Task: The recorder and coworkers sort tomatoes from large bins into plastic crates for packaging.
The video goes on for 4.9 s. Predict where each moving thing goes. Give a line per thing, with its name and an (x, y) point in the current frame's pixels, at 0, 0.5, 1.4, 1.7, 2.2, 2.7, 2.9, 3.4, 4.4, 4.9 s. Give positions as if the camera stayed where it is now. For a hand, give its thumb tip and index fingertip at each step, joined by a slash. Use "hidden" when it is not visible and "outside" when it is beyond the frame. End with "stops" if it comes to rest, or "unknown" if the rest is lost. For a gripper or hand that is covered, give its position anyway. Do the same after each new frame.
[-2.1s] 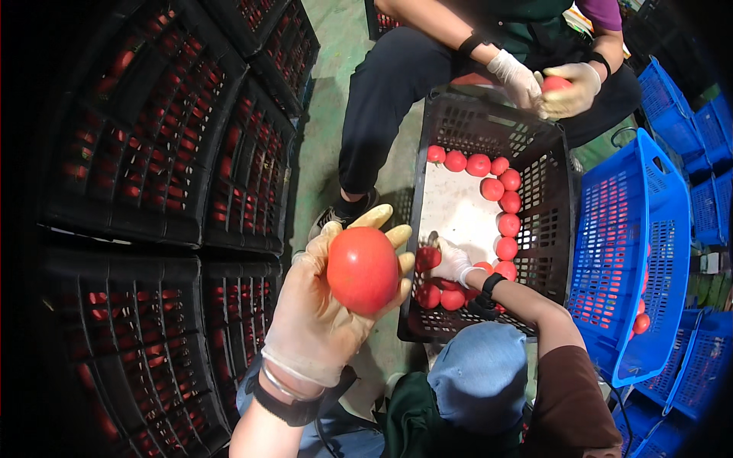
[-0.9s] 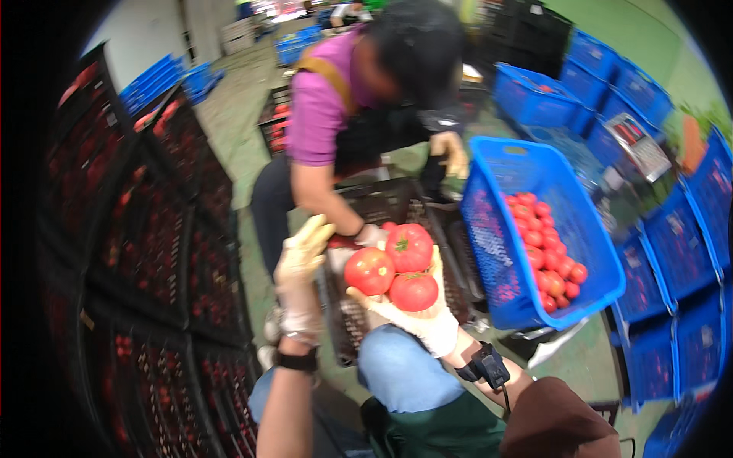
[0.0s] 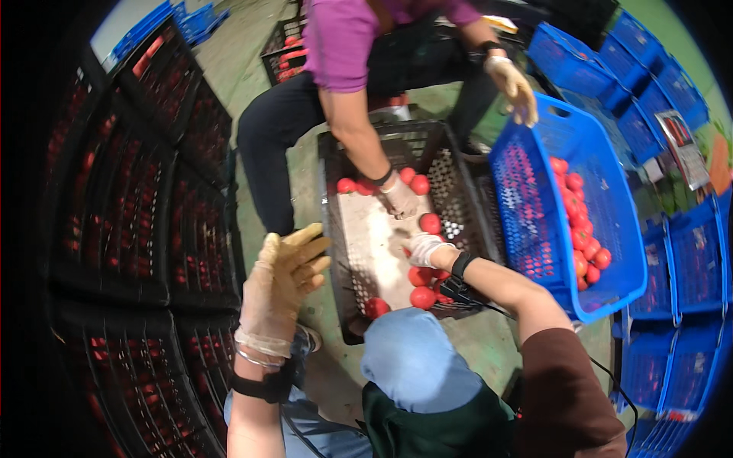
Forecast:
red tomato: (412, 248) (391, 248) (311, 262) (306, 270) (352, 228) (472, 218) (539, 210) hidden hidden hidden
pair of red tomatoes: (421, 286) (421, 286) (423, 298) (392, 265) (403, 190) (518, 236) (574, 228) hidden hidden hidden
red tomato: hidden hidden hidden hidden hidden (451, 276) (451, 276) (451, 276) (337, 259) (338, 269)
left hand: (273, 230)/(316, 230) (304, 252)/(324, 247) (275, 239)/(318, 239) (266, 237)/(305, 236) (382, 251)/(359, 194) (360, 236)/(333, 168) (293, 208)/(284, 171) (298, 223)/(311, 210) (289, 230)/(333, 232) (275, 244)/(307, 231)
right hand: (409, 257)/(396, 244) (396, 252)/(393, 240) (438, 307)/(418, 292) (392, 273)/(390, 265) (444, 182)/(382, 182) (555, 219)/(503, 193) (603, 218)/(547, 189) (492, 201)/(478, 201) (381, 222)/(369, 231) (432, 300)/(431, 288)

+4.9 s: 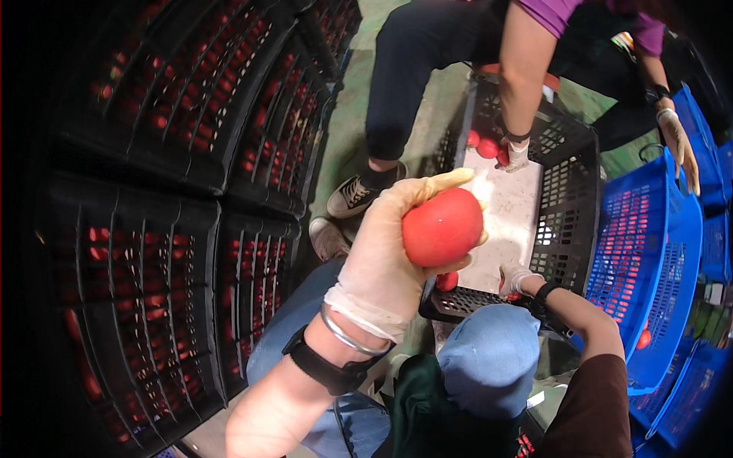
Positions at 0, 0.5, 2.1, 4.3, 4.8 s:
red tomato: (442, 227) (430, 258) (652, 265) hidden hidden
red tomato: (512, 294) hidden (691, 274) hidden hidden
red tomato: (447, 279) (466, 286) (695, 266) hidden hidden
white paper liner sheet: hidden hidden hidden (623, 393) (613, 449)
left hand: (424, 181)/(461, 180) (445, 194)/(473, 196) (424, 106)/(445, 91) unknown
right hand: (495, 289)/(497, 276) (449, 287)/(446, 271) (698, 291)/(685, 247) (615, 407)/(617, 405) outside

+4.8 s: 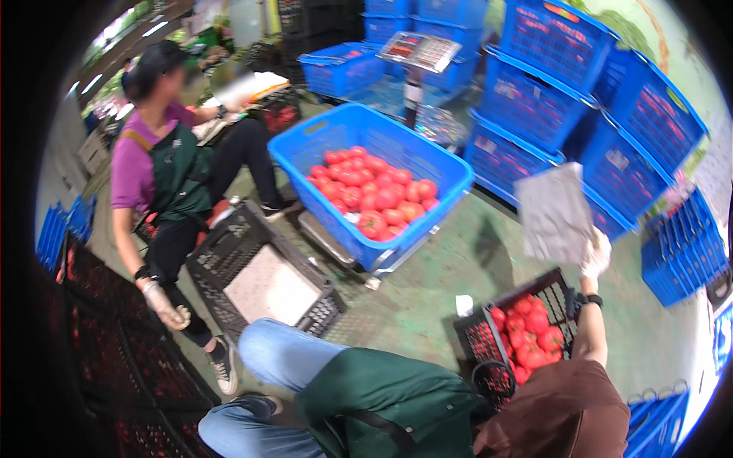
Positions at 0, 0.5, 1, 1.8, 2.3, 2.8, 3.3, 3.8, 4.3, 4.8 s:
white paper liner sheet: (554, 214) (443, 136) (210, 202) (267, 170) (267, 170) (267, 170) (267, 170) hidden hidden hidden
right hand: (594, 238)/(596, 226) (556, 112)/(546, 92) (268, 183)/(257, 185) (324, 317)/(316, 312) (280, 284)/(271, 282) (130, 346)/(131, 348) (143, 372)/(130, 360) (352, 335)/(347, 330) (361, 281)/(367, 281) (99, 349)/(108, 341)

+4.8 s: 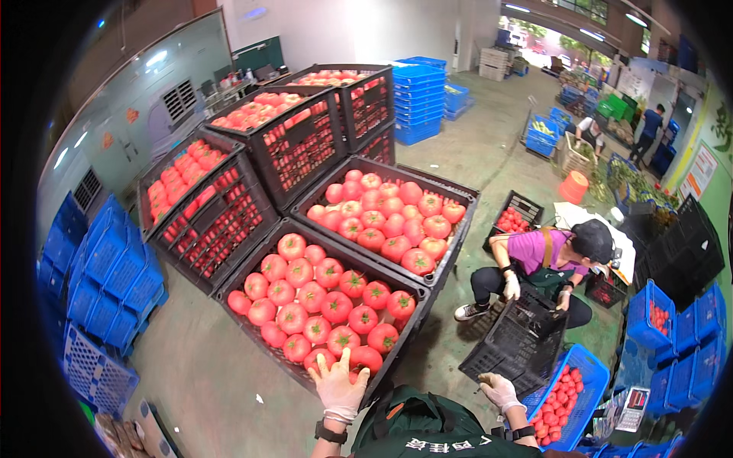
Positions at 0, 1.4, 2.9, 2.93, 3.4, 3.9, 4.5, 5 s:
left hand: (368, 372)/(344, 348) (350, 367)/(343, 358) (358, 370)/(349, 354) (358, 370)/(349, 354) (350, 367)/(346, 357) (355, 367)/(343, 356) (368, 373)/(346, 348) (364, 372)/(345, 351)
right hand: (480, 386)/(480, 379) (362, 365)/(370, 359) (374, 380)/(372, 361) (374, 380)/(373, 361) (379, 380)/(379, 362) stops

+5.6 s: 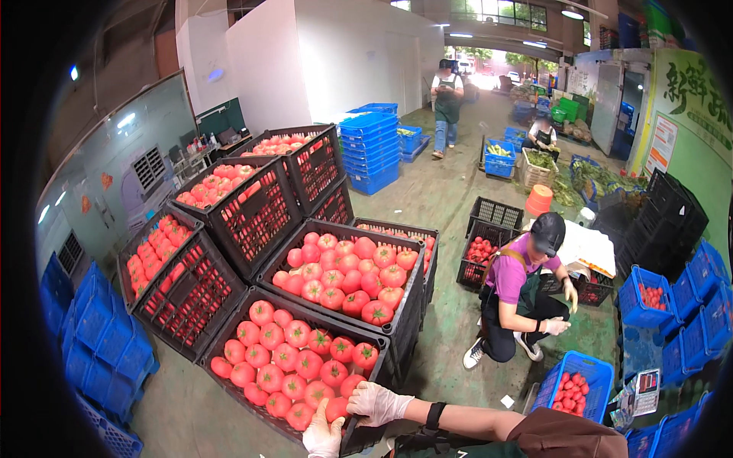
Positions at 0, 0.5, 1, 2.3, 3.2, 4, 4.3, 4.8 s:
left hand: (344, 419)/(324, 401) (319, 421)/(320, 412) (317, 420)/(318, 411) (322, 422)/(323, 414) (355, 415)/(355, 403) (408, 333)/(396, 320) (391, 328)/(392, 329) (397, 323)/(397, 327)
right hand: (359, 425)/(358, 410) (366, 421)/(357, 411) (363, 422)/(356, 411) (389, 335)/(370, 323) (413, 317)/(407, 303) (411, 308)/(406, 306) (405, 318)/(403, 316) (416, 297)/(414, 299)

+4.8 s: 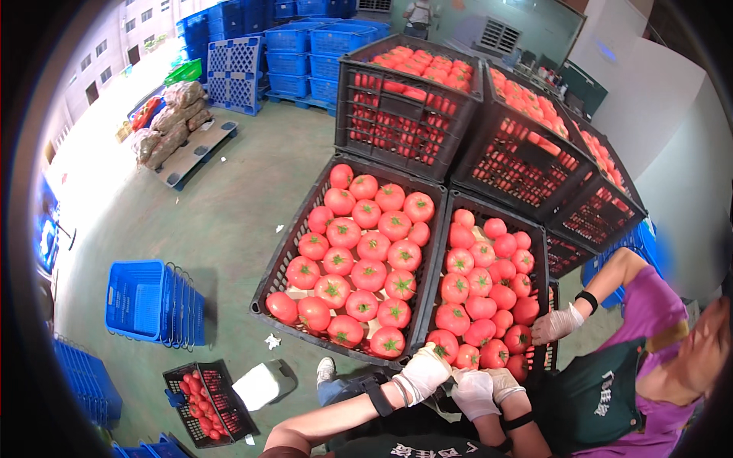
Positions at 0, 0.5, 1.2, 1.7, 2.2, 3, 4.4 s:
black crate full of tomatoes: (487, 292) (503, 297) (485, 297) (495, 302) (501, 352) (498, 381) (363, 446)
left hand: (439, 368)/(434, 369) (456, 384)/(452, 384) (433, 377)/(436, 377) (445, 397)/(447, 395) (436, 425)/(435, 424) (406, 436)/(412, 437) (303, 413)/(304, 411)
right hand: (475, 383)/(473, 380) (481, 393)/(479, 392) (449, 391)/(450, 385) (450, 404)/(451, 398) (449, 443)/(449, 432) (421, 445)/(424, 439) (301, 419)/(304, 417)

